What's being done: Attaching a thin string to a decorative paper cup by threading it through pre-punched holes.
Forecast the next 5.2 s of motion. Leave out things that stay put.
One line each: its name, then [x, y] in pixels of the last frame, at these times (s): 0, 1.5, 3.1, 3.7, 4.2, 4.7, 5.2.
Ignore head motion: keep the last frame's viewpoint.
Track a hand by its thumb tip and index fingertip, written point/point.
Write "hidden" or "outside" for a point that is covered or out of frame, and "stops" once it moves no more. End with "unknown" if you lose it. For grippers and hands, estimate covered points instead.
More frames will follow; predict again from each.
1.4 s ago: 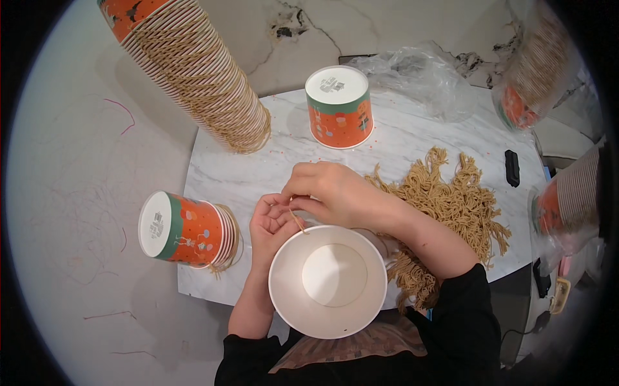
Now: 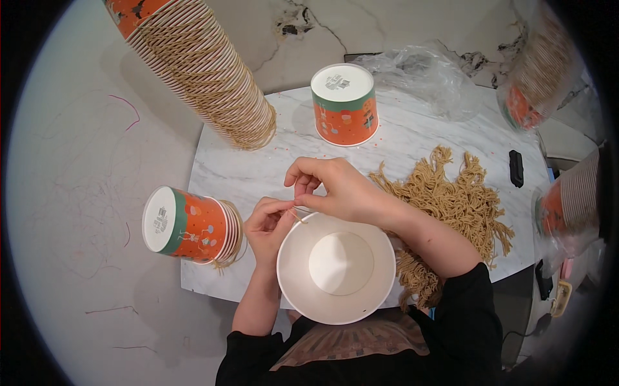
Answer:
left hand: [293, 211]/[289, 201] [287, 219]/[299, 209] [289, 212]/[293, 208] [285, 208]/[289, 212] [286, 203]/[289, 206] [278, 203]/[283, 203] [294, 217]/[289, 207]
right hand: [301, 199]/[297, 188] [297, 222]/[299, 210] [304, 216]/[306, 208] [299, 217]/[304, 211] [299, 223]/[304, 218] [306, 219]/[310, 215] [307, 215]/[313, 211]

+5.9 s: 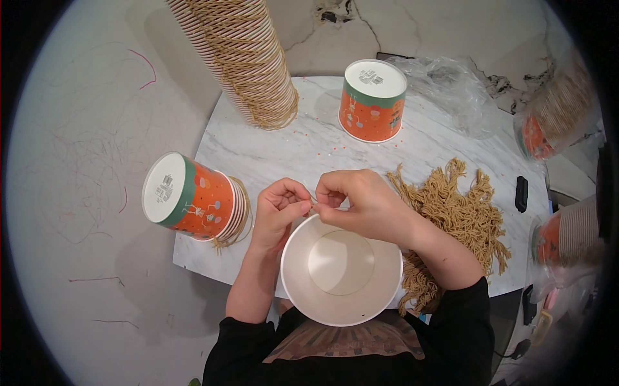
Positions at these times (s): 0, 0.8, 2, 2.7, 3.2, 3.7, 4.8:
thin tan string: [313, 202] [318, 201] [314, 196] [318, 198] [320, 196] [318, 201] [338, 160]
left hand: [308, 204]/[304, 194] [313, 201]/[312, 193] [310, 183]/[311, 175] [317, 185]/[315, 176] [314, 184]/[315, 181] [315, 187]/[314, 187] [311, 182]/[310, 172]
right hand: [323, 210]/[331, 206] [326, 205]/[334, 202] [324, 190]/[318, 184] [321, 196]/[318, 191] [328, 202]/[324, 198] [329, 211]/[323, 208] [396, 98]/[389, 111]

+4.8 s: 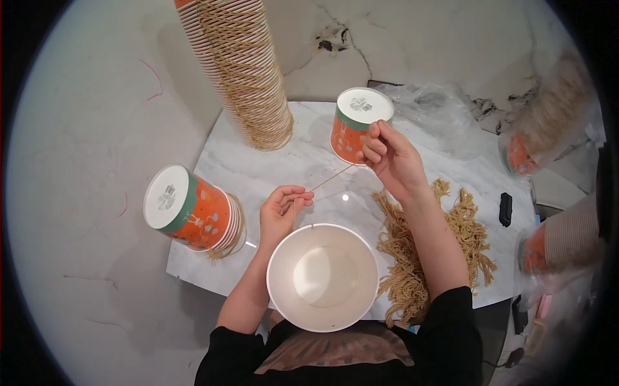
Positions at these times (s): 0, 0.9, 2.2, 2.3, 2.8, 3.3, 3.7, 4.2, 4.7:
orange and green paper cup with white interior: [323, 277] [324, 277] [328, 262] [327, 248] [340, 193] [322, 189] [319, 203] [333, 220] [334, 248]
thin tan string: [329, 179] [331, 209] [418, 194] [420, 192] [354, 239] [325, 204] [327, 210] [333, 205] [343, 197]
left hand: [303, 200]/[302, 190] [320, 221]/[314, 190] [326, 318]/[346, 295] [326, 291]/[337, 268] [333, 213]/[319, 182] [332, 221]/[317, 189] [317, 216]/[319, 196] [319, 216]/[318, 210] [332, 203]/[334, 194]
right hand: [382, 123]/[376, 135] [340, 208]/[346, 212] [444, 142]/[450, 136] [436, 156]/[442, 152] [342, 199]/[346, 191] [337, 212]/[335, 201] [338, 208]/[334, 199] [349, 207]/[341, 198] [355, 201]/[350, 191]

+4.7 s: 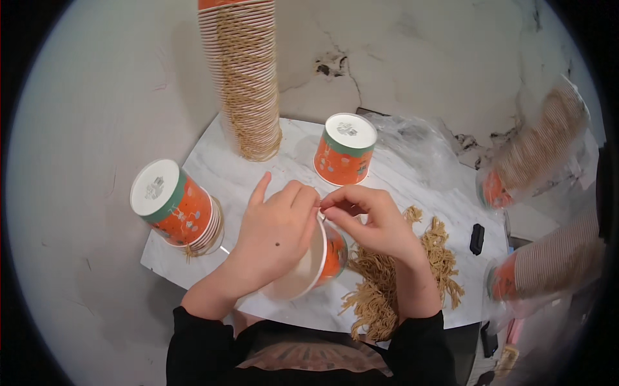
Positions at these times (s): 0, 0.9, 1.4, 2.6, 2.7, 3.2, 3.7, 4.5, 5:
orange and green paper cup with white interior: [307, 256] [332, 259] [321, 260] stops
thin tan string: [320, 209] [303, 202] [284, 244] [282, 234] [282, 234] [284, 235] stops
left hand: [309, 214]/[312, 206] [296, 205]/[306, 176] [299, 196]/[304, 179] [303, 199]/[297, 194] [305, 201]/[298, 195] [302, 206]/[302, 203] [305, 203]/[305, 204] [303, 194]/[302, 198] [303, 197]/[301, 198]
right hand: [330, 214]/[327, 206] [324, 218]/[319, 213] [320, 220]/[316, 214] [319, 205]/[315, 198] [320, 203]/[316, 198] [320, 209]/[318, 202] [315, 216]/[323, 206] [316, 206]/[321, 200] [313, 207]/[318, 202]

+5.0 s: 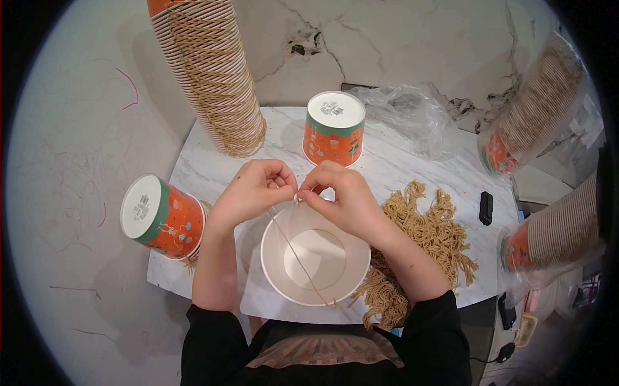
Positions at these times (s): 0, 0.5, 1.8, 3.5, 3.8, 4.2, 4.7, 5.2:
orange and green paper cup with white interior: [315, 253] [315, 252] [316, 252] [296, 241] [295, 244] stops
thin tan string: [280, 229] [283, 227] [286, 225] [275, 216] stops
left hand: [292, 190]/[290, 191] [296, 191]/[293, 187] [301, 187]/[300, 183] [303, 180]/[297, 173] [291, 194]/[291, 188] [298, 193]/[291, 189] [299, 189]/[292, 184] [293, 181]/[292, 180]
right hand: [304, 200]/[309, 193] [308, 197]/[310, 190] [309, 198]/[312, 190] [308, 182]/[311, 179] [308, 181]/[310, 183] [307, 186]/[308, 184] [309, 186]/[310, 186] [302, 194]/[306, 189]

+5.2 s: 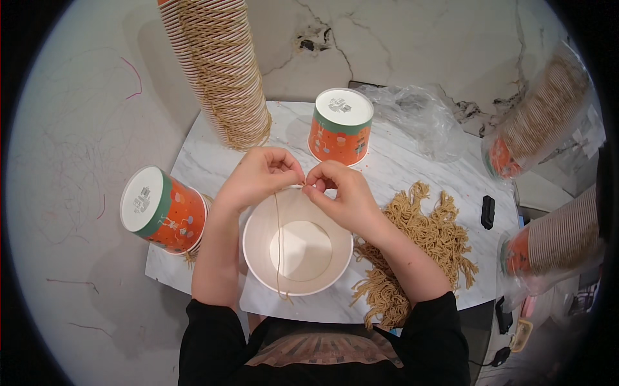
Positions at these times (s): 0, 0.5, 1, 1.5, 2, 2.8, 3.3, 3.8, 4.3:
orange and green paper cup with white interior: [298, 242] [297, 244] [297, 247] [296, 247] [296, 247] [296, 247] [295, 248] [294, 249] [287, 263]
thin tan string: [278, 215] [276, 218] [268, 217] [260, 221] [265, 220] [263, 225] [272, 223] [273, 224] [287, 230]
left hand: [299, 177]/[299, 176] [303, 183]/[302, 179] [295, 182]/[295, 178] [284, 183]/[280, 184] [293, 184]/[289, 187] [293, 179]/[293, 181] [294, 174]/[291, 179] [294, 170]/[292, 174] [294, 184]/[286, 184]
right hand: [308, 190]/[312, 185] [308, 188]/[313, 185] [309, 191]/[314, 189] [309, 194]/[312, 189] [304, 195]/[308, 188] [303, 192]/[307, 188] [304, 194]/[308, 191] [306, 196]/[311, 193] [300, 200]/[305, 200]

